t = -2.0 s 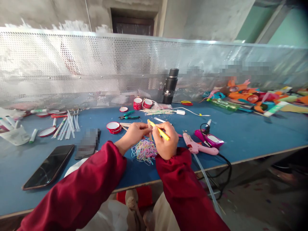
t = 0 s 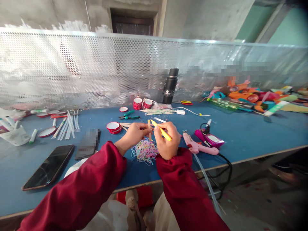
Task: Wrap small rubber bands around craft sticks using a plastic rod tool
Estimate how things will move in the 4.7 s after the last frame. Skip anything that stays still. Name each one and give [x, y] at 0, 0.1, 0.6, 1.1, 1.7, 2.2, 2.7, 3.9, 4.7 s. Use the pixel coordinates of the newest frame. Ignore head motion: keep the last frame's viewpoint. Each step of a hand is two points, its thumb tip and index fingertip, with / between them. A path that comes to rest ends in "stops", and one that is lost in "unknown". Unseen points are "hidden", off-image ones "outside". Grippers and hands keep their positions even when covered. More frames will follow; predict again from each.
left hand: [155, 130]/[153, 134] [157, 130]/[153, 134] [160, 127]/[154, 131] [157, 127]/[156, 128] [157, 125]/[153, 129] [155, 126]/[151, 127] [157, 130]/[152, 129] [159, 137]/[155, 131] [160, 136]/[157, 130]

